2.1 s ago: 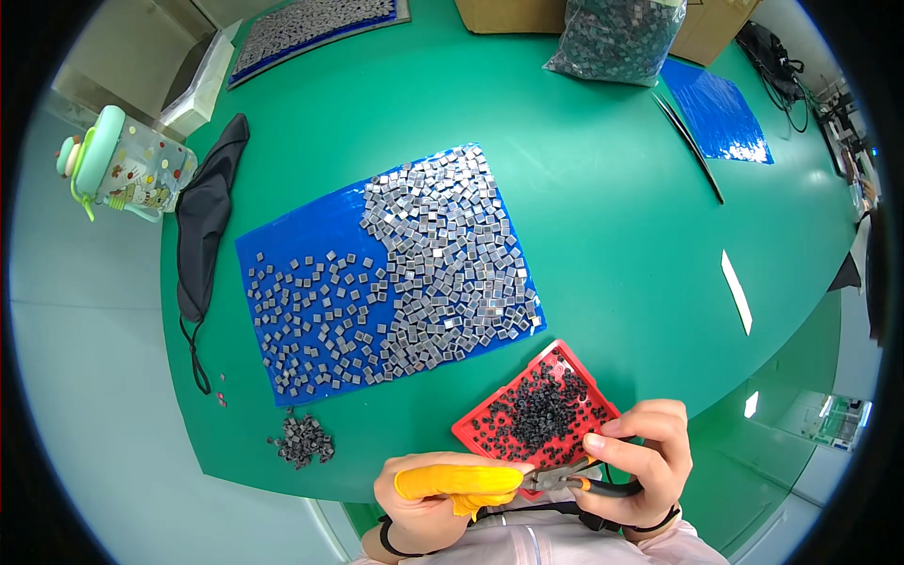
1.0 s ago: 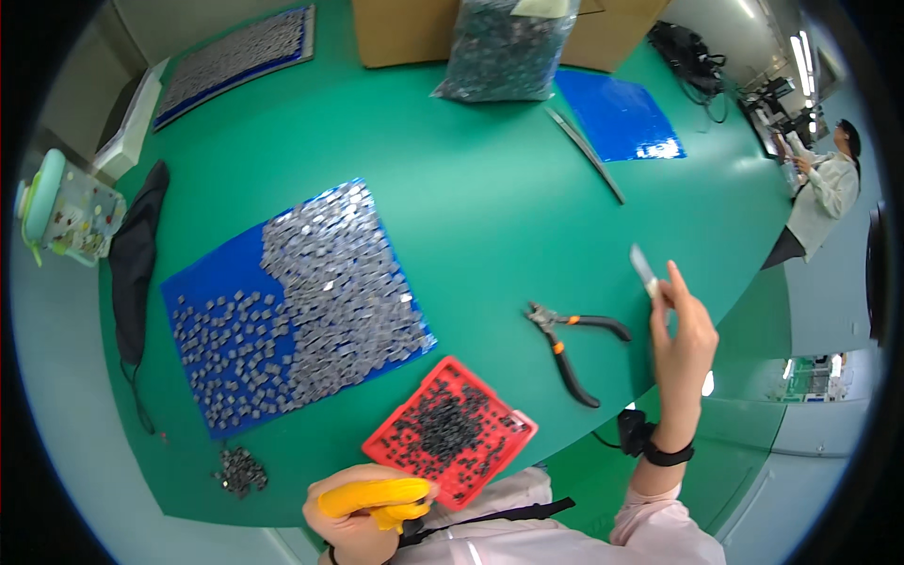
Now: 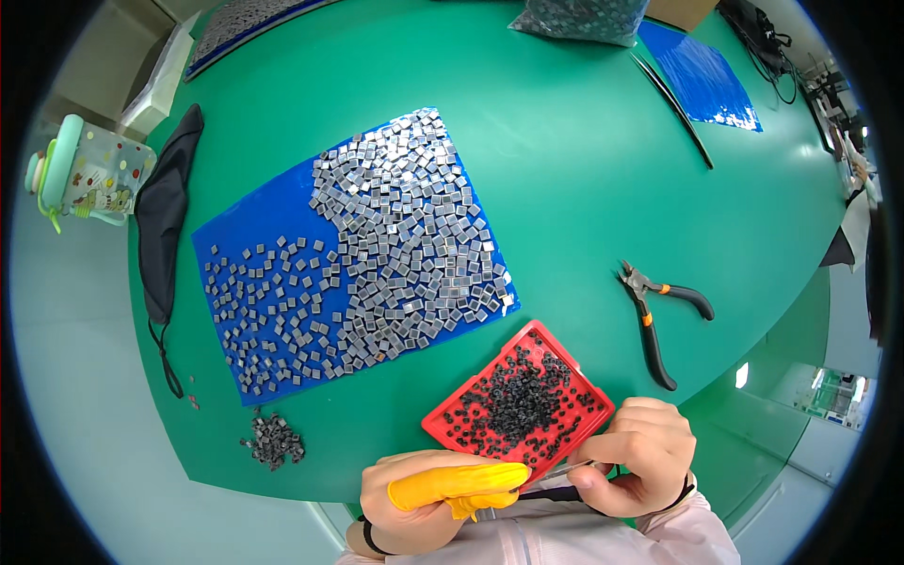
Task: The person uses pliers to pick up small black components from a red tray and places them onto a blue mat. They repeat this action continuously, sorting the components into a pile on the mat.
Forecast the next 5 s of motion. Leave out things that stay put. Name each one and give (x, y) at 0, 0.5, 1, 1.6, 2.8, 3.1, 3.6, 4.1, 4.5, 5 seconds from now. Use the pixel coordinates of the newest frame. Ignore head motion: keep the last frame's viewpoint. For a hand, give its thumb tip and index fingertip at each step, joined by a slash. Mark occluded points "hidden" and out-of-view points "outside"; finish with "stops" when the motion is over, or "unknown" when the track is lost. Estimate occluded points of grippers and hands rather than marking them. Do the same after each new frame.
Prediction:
silver utility knife blade: (568, 469) (565, 470) (575, 469) (603, 452) (718, 277) (720, 277) (719, 276) (719, 277) (717, 277) (722, 285)
left hand: (495, 479)/(497, 462) (493, 477)/(501, 463) (489, 475)/(493, 464) (490, 478)/(490, 464) (326, 412)/(314, 394) (329, 410)/(320, 381) (319, 416)/(309, 387) (341, 411)/(325, 376) (279, 441)/(249, 423) (291, 439)/(269, 426)
right hand: (555, 470)/(576, 454) (560, 466)/(577, 456) (556, 479)/(564, 476) (592, 453)/(596, 444) (724, 287)/(726, 259) (725, 290)/(725, 262) (725, 292)/(726, 263) (726, 290)/(726, 263) (727, 288)/(726, 262) (640, 373)/(672, 299)

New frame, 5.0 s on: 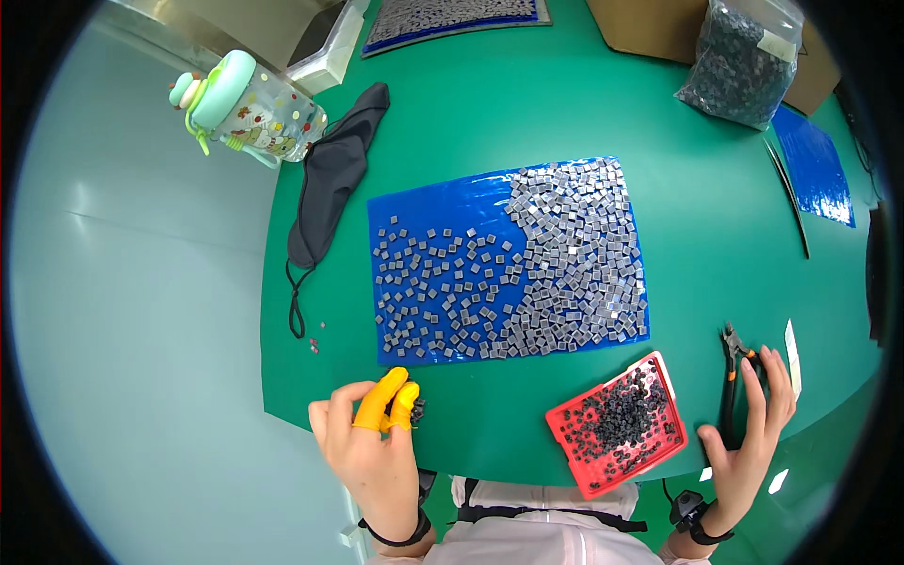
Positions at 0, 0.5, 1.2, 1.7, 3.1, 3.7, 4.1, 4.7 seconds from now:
black and orange pliers: (737, 357) (742, 363) (781, 416) (641, 486) (624, 500) (633, 494) (663, 464) (694, 426)
small dark square component: hidden hidden hidden (588, 471) (565, 495) (583, 490) (566, 486) hidden
left hand: (403, 402)/(388, 385) (465, 425)/(462, 399) (458, 440)/(459, 423) (573, 480)/(571, 447) (573, 478)/(580, 474) (580, 485)/(578, 462) (563, 481)/(568, 457) (467, 316)/(484, 291)
right hand: (711, 425)/(753, 367) (729, 411)/(764, 361) (794, 451)/(786, 394) (632, 501)/(663, 454) (621, 503)/(634, 477) (624, 501)/(642, 470) (656, 480)/(681, 437) (692, 449)/(710, 402)

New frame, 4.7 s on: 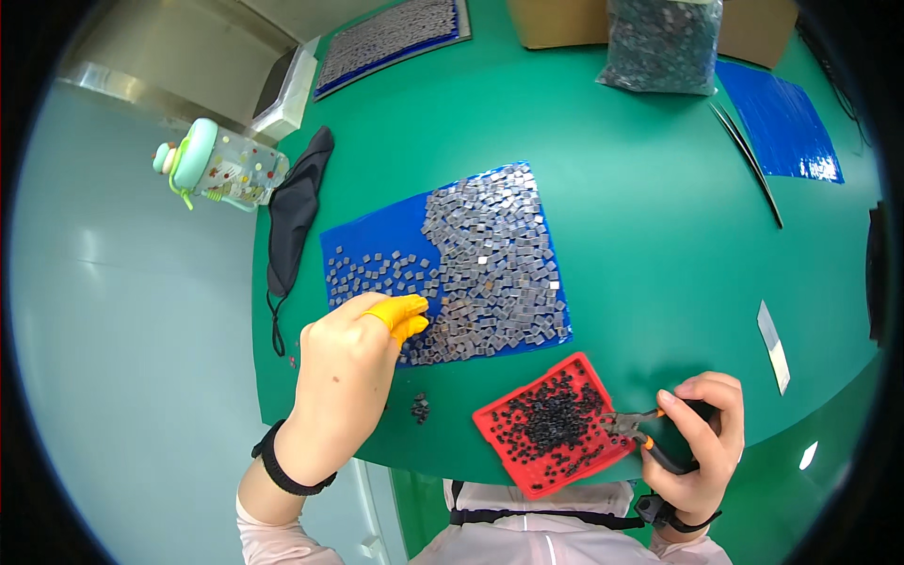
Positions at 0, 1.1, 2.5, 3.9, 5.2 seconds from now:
black and orange pliers: (643, 427) (636, 430) (617, 446) (609, 477) (603, 473)
left hand: (400, 327)/(412, 305) (413, 325)/(430, 280) (457, 464)/(470, 446) (550, 472)/(547, 447) (544, 462)/(541, 472)
right hand: (656, 448)/(662, 400) (652, 451)/(657, 404) (631, 465)/(639, 422) (611, 482)/(619, 448) (613, 481)/(612, 449)

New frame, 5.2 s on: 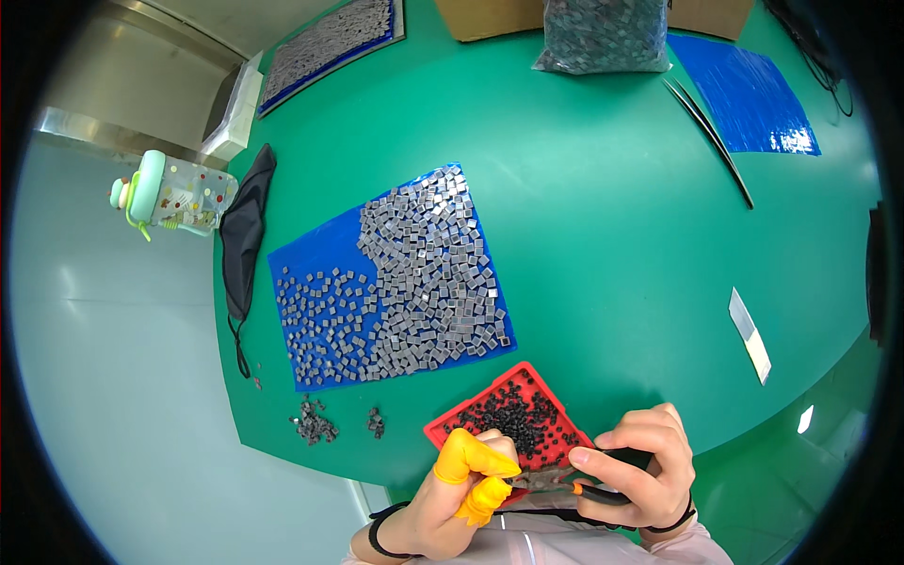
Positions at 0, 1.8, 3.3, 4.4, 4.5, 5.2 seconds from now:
black and orange pliers: (568, 480) hidden (560, 457) stops
left hand: (500, 475)/(501, 483) (514, 494)/(500, 465) (338, 345)/(348, 321) (327, 356)/(343, 333) stops

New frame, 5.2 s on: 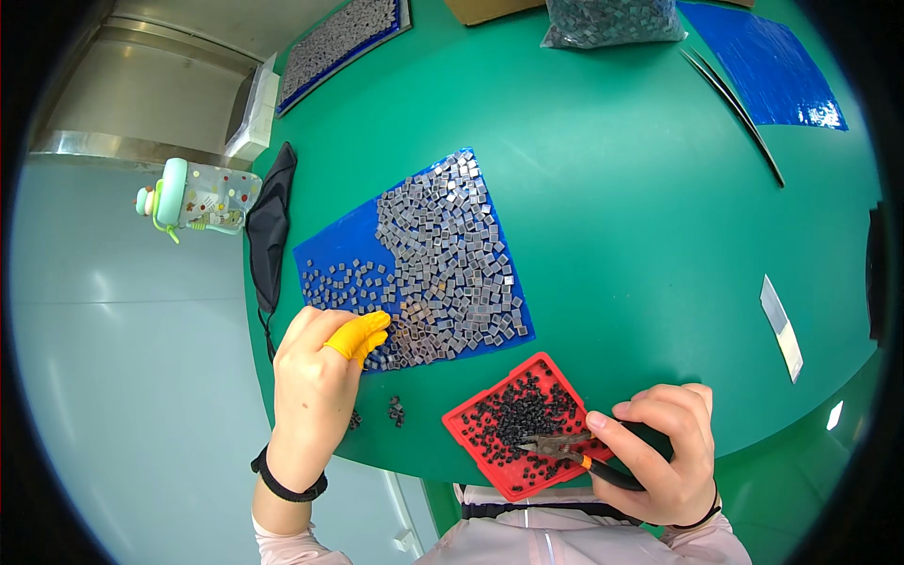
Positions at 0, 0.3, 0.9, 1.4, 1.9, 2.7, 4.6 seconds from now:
left hand: (355, 345)/(367, 322) (356, 343)/(368, 321) (351, 352)/(366, 328) (350, 358)/(364, 334) (355, 360)/(363, 335) (343, 375)/(351, 350) (357, 369)/(360, 345)

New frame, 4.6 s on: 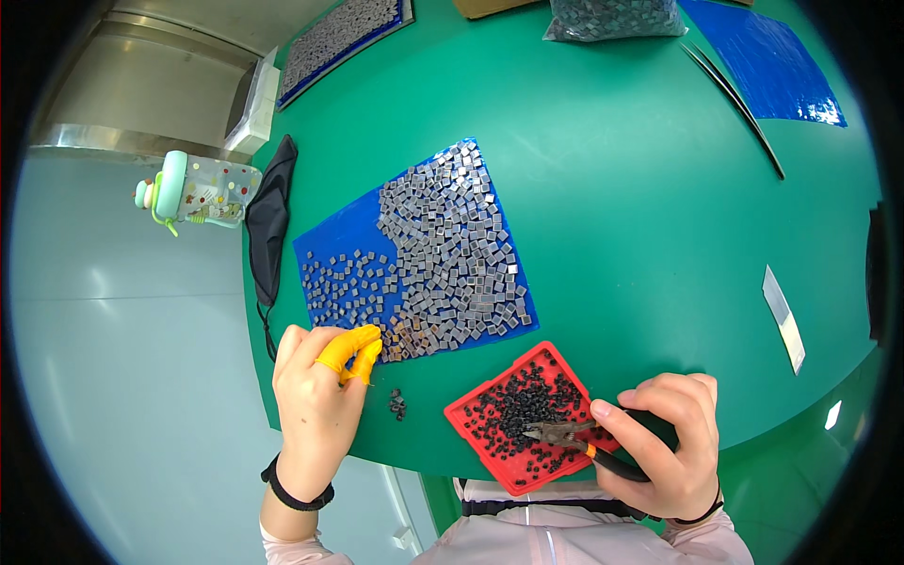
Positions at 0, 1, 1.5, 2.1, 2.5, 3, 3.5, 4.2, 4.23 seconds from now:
black and orange pliers: hidden (584, 436) (582, 432) (594, 430) (589, 463) (590, 461) (600, 476) stops
small dark square component: hidden hidden hidden hidden (526, 461) (534, 468) (543, 475) (535, 479) (536, 479)
left hand: (358, 362)/(361, 337) (338, 377)/(342, 353) (351, 434)/(341, 417) (375, 426)/(365, 414) (520, 455)/(511, 432) (480, 451)/(481, 436) (518, 468)/(531, 443) (526, 486)/(522, 443) (526, 491)/(520, 445)

